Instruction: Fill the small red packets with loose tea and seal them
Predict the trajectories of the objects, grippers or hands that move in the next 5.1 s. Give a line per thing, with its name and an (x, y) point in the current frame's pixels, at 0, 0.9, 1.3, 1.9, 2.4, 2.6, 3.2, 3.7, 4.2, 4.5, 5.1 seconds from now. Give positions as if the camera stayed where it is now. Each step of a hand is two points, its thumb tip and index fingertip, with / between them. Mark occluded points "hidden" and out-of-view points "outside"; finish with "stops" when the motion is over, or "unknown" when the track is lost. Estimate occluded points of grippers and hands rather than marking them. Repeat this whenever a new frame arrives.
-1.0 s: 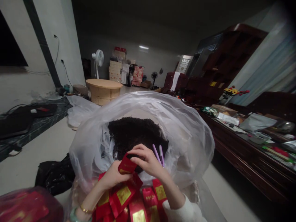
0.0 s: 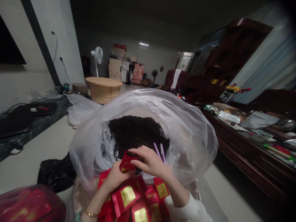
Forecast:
red tea packet with gold label: (128, 162) (129, 175) (129, 165) (129, 163) (129, 162) (130, 155) (132, 154) stops
left hand: (136, 172)/(134, 167) (129, 181)/(127, 157) (124, 169)/(126, 166) (125, 166)/(123, 163) (124, 164)/(121, 163) (126, 157)/(125, 153) (129, 154)/(130, 149) (131, 155)/(129, 154) (131, 153)/(131, 145) (132, 155)/(130, 148) (134, 156)/(133, 148)
right hand: (132, 162)/(128, 152) (136, 176)/(137, 180) (134, 168)/(136, 167) (138, 161)/(137, 158) (136, 161)/(137, 156) (133, 156)/(138, 152) (134, 158)/(133, 150) (138, 156)/(134, 149) (135, 153)/(132, 145) (136, 148)/(133, 145) (139, 138)/(139, 141)

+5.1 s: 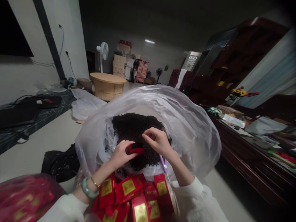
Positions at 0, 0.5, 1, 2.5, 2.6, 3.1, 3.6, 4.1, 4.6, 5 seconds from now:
red tea packet with gold label: (136, 150) (135, 149) (135, 151) (136, 185) (135, 187) (136, 189) (136, 189) (135, 198) stops
left hand: (136, 153)/(136, 144) (133, 150)/(133, 143) (134, 151)/(132, 150) (134, 168)/(132, 168) (134, 170)/(132, 170) (134, 172)/(131, 168) (134, 171)/(132, 175) (136, 175)/(134, 174) (137, 178)/(134, 177) (137, 176)/(136, 173)
right hand: (143, 135)/(143, 138) (137, 147)/(136, 141) (137, 151)/(138, 146) (139, 167)/(139, 165) (139, 168)/(139, 169) (139, 169)/(139, 172) (140, 170)/(140, 173) (137, 176)/(136, 178) (137, 174)/(137, 179) (136, 176)/(136, 180)

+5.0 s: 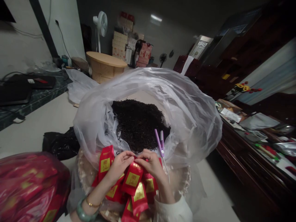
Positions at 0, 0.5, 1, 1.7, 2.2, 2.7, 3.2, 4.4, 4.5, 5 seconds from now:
red tea packet with gold label: (133, 177) (132, 171) (133, 171) (131, 173) (130, 176) (129, 178) (131, 169) (131, 162) stops
purple handheld heat sealer: (160, 144) (160, 144) (159, 140) (146, 159) (142, 158) (141, 159) (142, 151) (142, 146) stops
left hand: (136, 158)/(134, 156) (142, 162)/(139, 159) (141, 164)/(140, 160) (139, 166)/(140, 160) (139, 163)/(139, 154) (136, 152)/(139, 154) (133, 150)/(142, 164) (133, 146)/(142, 155) stops
right hand: (134, 158)/(134, 161) (134, 151)/(134, 153) (157, 143)/(160, 135) (152, 169)/(146, 155) (146, 165)/(141, 158) (141, 163)/(136, 158) (143, 153)/(140, 153) (143, 148)/(140, 150) (142, 148)/(140, 150) (144, 147)/(141, 146)

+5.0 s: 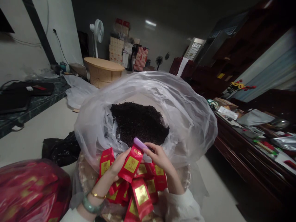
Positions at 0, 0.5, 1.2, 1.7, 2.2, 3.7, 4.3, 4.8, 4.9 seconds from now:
red tea packet with gold label: hidden hidden hidden hidden hidden (136, 154) (133, 147) stops
purple handheld heat sealer: (141, 145) (158, 139) (162, 142) stops
left hand: (132, 148)/(142, 156) (132, 147)/(142, 164) (134, 151)/(140, 158) (134, 158)/(135, 152) (132, 160)/(133, 155) (135, 156)/(134, 156) (129, 143)/(132, 145) (126, 140)/(132, 140) (125, 139)/(132, 138)
right hand: (144, 148)/(141, 147) (158, 138)/(160, 137) (135, 146)/(140, 154) (152, 140)/(149, 147) (163, 170)/(161, 162) (149, 150)/(148, 145) (146, 143)/(146, 149) (140, 147)/(135, 147) (140, 148)/(135, 146)

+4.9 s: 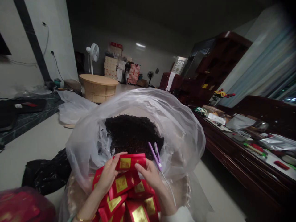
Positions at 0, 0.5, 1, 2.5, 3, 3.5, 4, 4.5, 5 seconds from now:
red tea packet with gold label: (129, 163) (129, 153) (126, 156) (110, 154) (110, 152) (112, 150) (112, 148) (115, 146) (123, 135)
handful of loose dark tea leaves: hidden hidden hidden hidden hidden (119, 135) (126, 130) (131, 130) (135, 122)
left hand: (120, 154)/(127, 152) (122, 154)/(119, 141) (120, 161)/(126, 148) (111, 156)/(108, 147) (111, 155)/(107, 146) (113, 153)/(108, 144) (113, 152)/(109, 143) (116, 149)/(111, 140) (122, 139)/(122, 129)
right hand: (136, 162)/(130, 160) (138, 150)/(127, 153) (124, 151)/(122, 161) (119, 142)/(116, 129) (117, 140)/(114, 133) (118, 139)/(115, 133) (125, 124)/(124, 122) (134, 122)/(131, 123) (137, 115)/(135, 118)

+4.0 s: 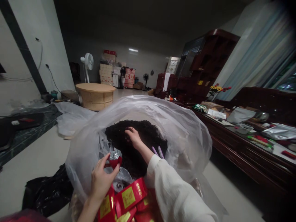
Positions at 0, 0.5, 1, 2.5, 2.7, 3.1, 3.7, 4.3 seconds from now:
red tea packet with gold label: (115, 159) (117, 157) (125, 144) (125, 143) (125, 144) (125, 147) (121, 148) (121, 149)
handful of loose dark tea leaves: (128, 137) (133, 136) (136, 129) (128, 134) hidden hidden hidden hidden
left hand: (116, 163)/(111, 154) (119, 160)/(113, 151) (125, 148)/(124, 137) (127, 146)/(123, 137) (126, 148)/(125, 138) (123, 152)/(124, 140) (121, 150)/(119, 140) (121, 150)/(119, 140)
right hand: (126, 131)/(125, 130) (135, 128)/(132, 130) (138, 121)/(136, 124) (129, 135)/(123, 133) (128, 136)/(123, 136) (120, 136)/(119, 128) (115, 139)/(109, 138) (115, 141)/(110, 141)

